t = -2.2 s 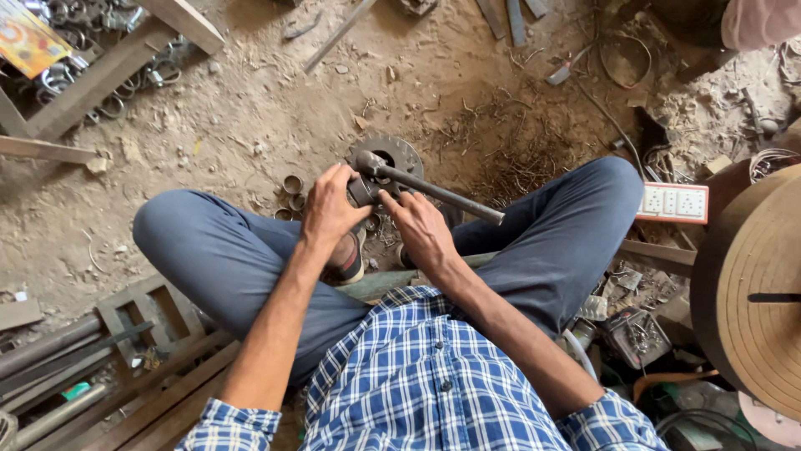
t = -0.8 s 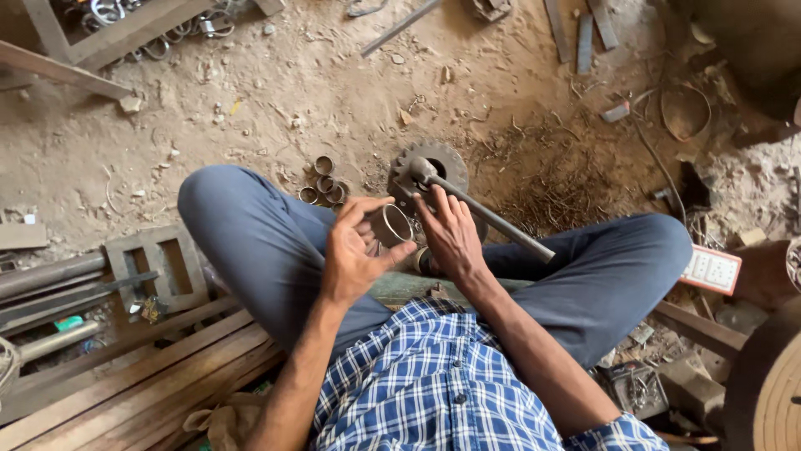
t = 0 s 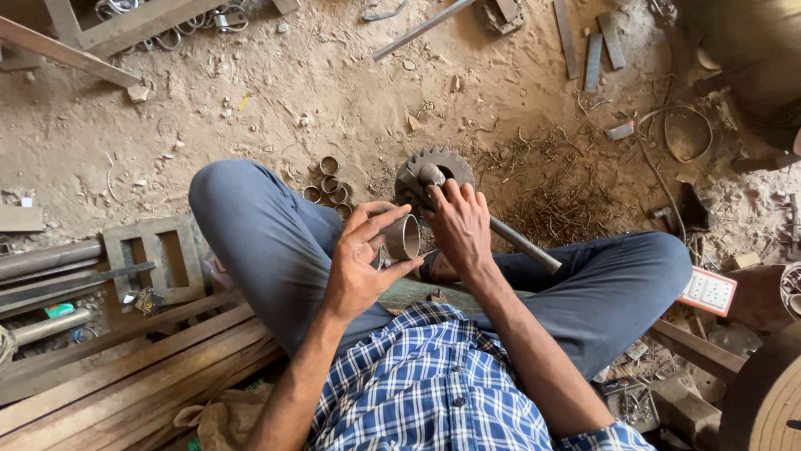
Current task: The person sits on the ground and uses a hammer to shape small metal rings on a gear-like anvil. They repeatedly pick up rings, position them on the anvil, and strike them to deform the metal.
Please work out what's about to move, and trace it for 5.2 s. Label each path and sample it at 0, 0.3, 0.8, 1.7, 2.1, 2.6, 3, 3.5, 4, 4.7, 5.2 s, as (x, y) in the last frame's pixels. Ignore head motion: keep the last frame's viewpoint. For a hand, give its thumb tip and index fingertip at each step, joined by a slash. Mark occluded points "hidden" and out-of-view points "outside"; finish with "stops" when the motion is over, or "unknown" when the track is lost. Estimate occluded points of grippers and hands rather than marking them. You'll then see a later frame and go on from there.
wide metal ring: (402, 237) (408, 239) (434, 251) (425, 253) (428, 253) (427, 252) (434, 253) (426, 247) (421, 246) (430, 240) (431, 247)
left hand: (421, 266)/(411, 209) (420, 265)/(419, 212) (424, 272)/(448, 234) (444, 281)/(431, 227) (448, 281)/(434, 227) (444, 283)/(430, 226) (450, 282)/(438, 226) (449, 266)/(424, 221) (433, 269)/(415, 222) (435, 268)/(427, 213) (438, 280)/(433, 217)
right hand: (426, 212)/(433, 188) (428, 229)/(431, 220) (439, 245)/(438, 240) (441, 244)/(445, 234) (443, 238)/(440, 242) (453, 239)/(446, 242) (443, 242)/(448, 244) (455, 241)/(450, 245) (448, 250)/(450, 252) (477, 234)/(463, 224) (455, 280)/(446, 255)

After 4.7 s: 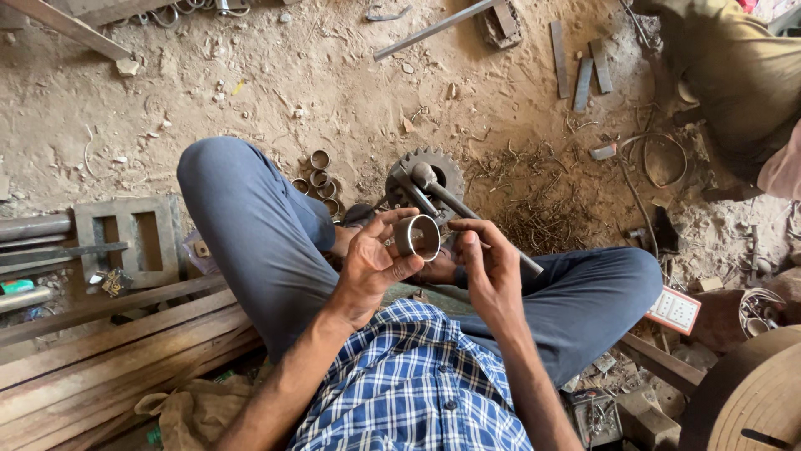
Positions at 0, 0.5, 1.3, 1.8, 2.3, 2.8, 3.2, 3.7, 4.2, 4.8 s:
wide metal ring: (418, 237) (419, 243) (412, 240) (419, 241) (378, 226) (315, 218) (306, 214) (317, 216) (325, 221) hidden
short steel rod: (414, 192) (414, 192) (414, 192) (414, 192) (411, 195) (433, 240) (383, 269) (384, 291) hidden hidden
left hand: (422, 264)/(416, 212) (424, 276)/(423, 215) (422, 261)/(407, 210) (438, 272)/(413, 213) (393, 246)/(371, 206) (332, 241)/(312, 195) (320, 243)/(298, 188) (331, 244)/(311, 193) (339, 249)/(316, 195) (531, 355)/(578, 284)
right hand: (463, 235)/(450, 225) (439, 278)/(433, 253) (456, 249)/(458, 229) (448, 266)/(436, 251) (432, 232)/(436, 203) (423, 237)/(421, 228) (398, 253)/(398, 250) (379, 288)/(376, 281) (372, 294)/(370, 286) (394, 272)/(395, 269)

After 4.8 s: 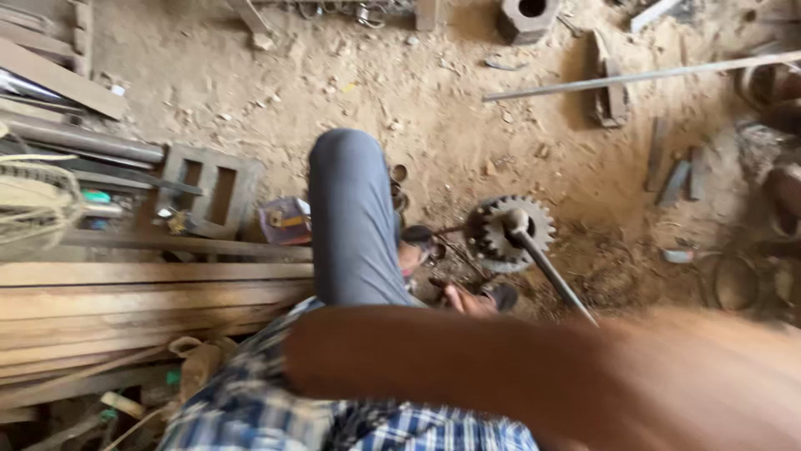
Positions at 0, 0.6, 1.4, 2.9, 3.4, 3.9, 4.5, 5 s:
metal-handled hammer: (546, 266) (546, 266) (516, 248) (509, 240) (512, 252) (528, 256) (535, 252) (537, 259)
left hand: (621, 419)/(677, 365) (461, 360)/(486, 290) (488, 252)/(488, 200) (495, 234)/(480, 197) (494, 234)/(484, 199) (489, 239)/(480, 204) (483, 241)/(478, 203) (489, 230)/(482, 198)
right hand: (437, 295)/(434, 292) (436, 288)/(436, 301) (504, 286)/(511, 263) (510, 276)/(523, 272) (512, 279)/(523, 289) (516, 281)/(523, 283) (515, 278)/(524, 282) (520, 286)/(525, 282)

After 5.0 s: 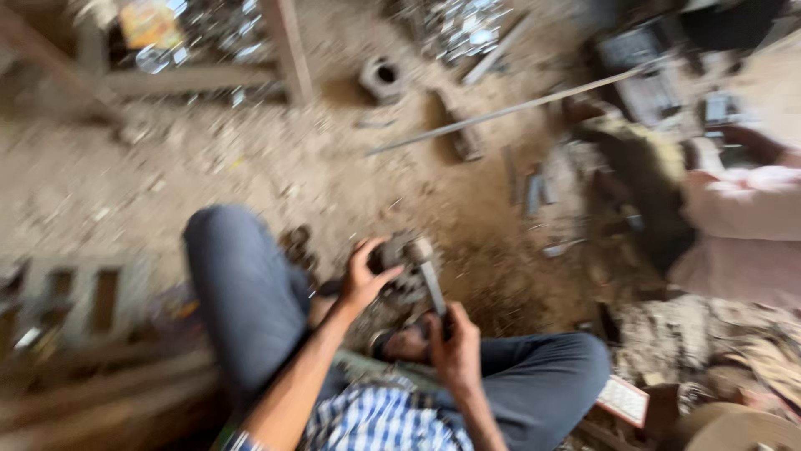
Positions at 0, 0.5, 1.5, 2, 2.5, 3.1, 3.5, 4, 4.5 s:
metal-handled hammer: (433, 288) (441, 283) (424, 275) (422, 282) (437, 272) (425, 282) (455, 261) (448, 271) (428, 277)
right hand: (432, 316)/(435, 310) (447, 302)/(452, 321) (431, 298)/(434, 306) (429, 296)/(439, 301) (441, 297)/(455, 285) (429, 300)/(440, 301) (456, 283)/(460, 305) (448, 294)/(456, 298) (432, 300)/(441, 294)

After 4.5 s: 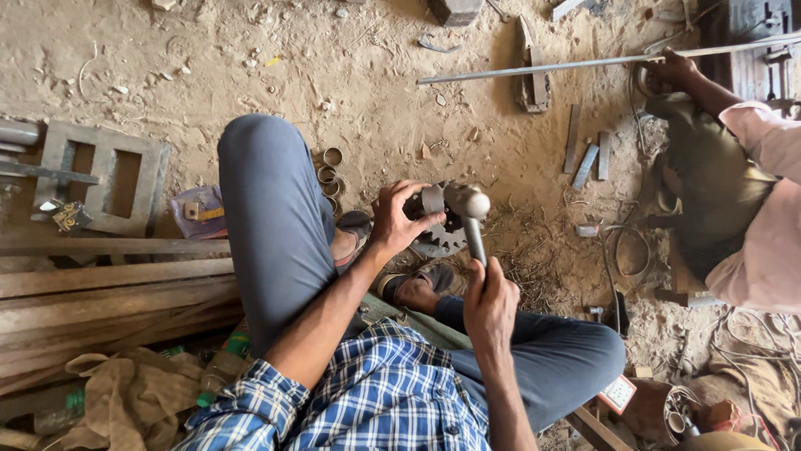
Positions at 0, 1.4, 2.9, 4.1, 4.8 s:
metal-handled hammer: (476, 243) (487, 220) (476, 236) (498, 224) (504, 234)
right hand: (475, 268)/(484, 264) (487, 246)/(481, 263) (476, 258)/(475, 272) (492, 259)/(503, 253) (497, 257)/(493, 274)

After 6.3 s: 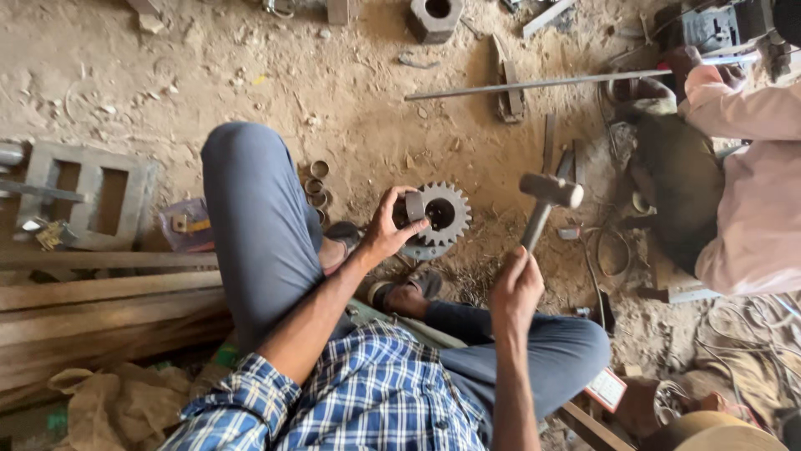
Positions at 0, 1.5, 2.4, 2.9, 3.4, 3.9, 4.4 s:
wide metal ring: (413, 207) (412, 211) (407, 205) (400, 203) (399, 198) (406, 207) (407, 217)
metal-handled hammer: (534, 228) (507, 231) (542, 230) (559, 193) (600, 220) (451, 274) (460, 268)
left hand: (429, 224)/(417, 196) (428, 223)/(410, 199) (425, 216)/(407, 196) (417, 211)/(402, 196) (421, 207)/(397, 184) (416, 225)/(402, 187) (420, 230)/(408, 198)
right hand: (523, 252)/(506, 270) (505, 254)/(503, 278) (534, 230)/(550, 255) (564, 196)/(546, 215) (607, 223)/(584, 246) (451, 302)/(457, 304) (457, 296)/(470, 290)

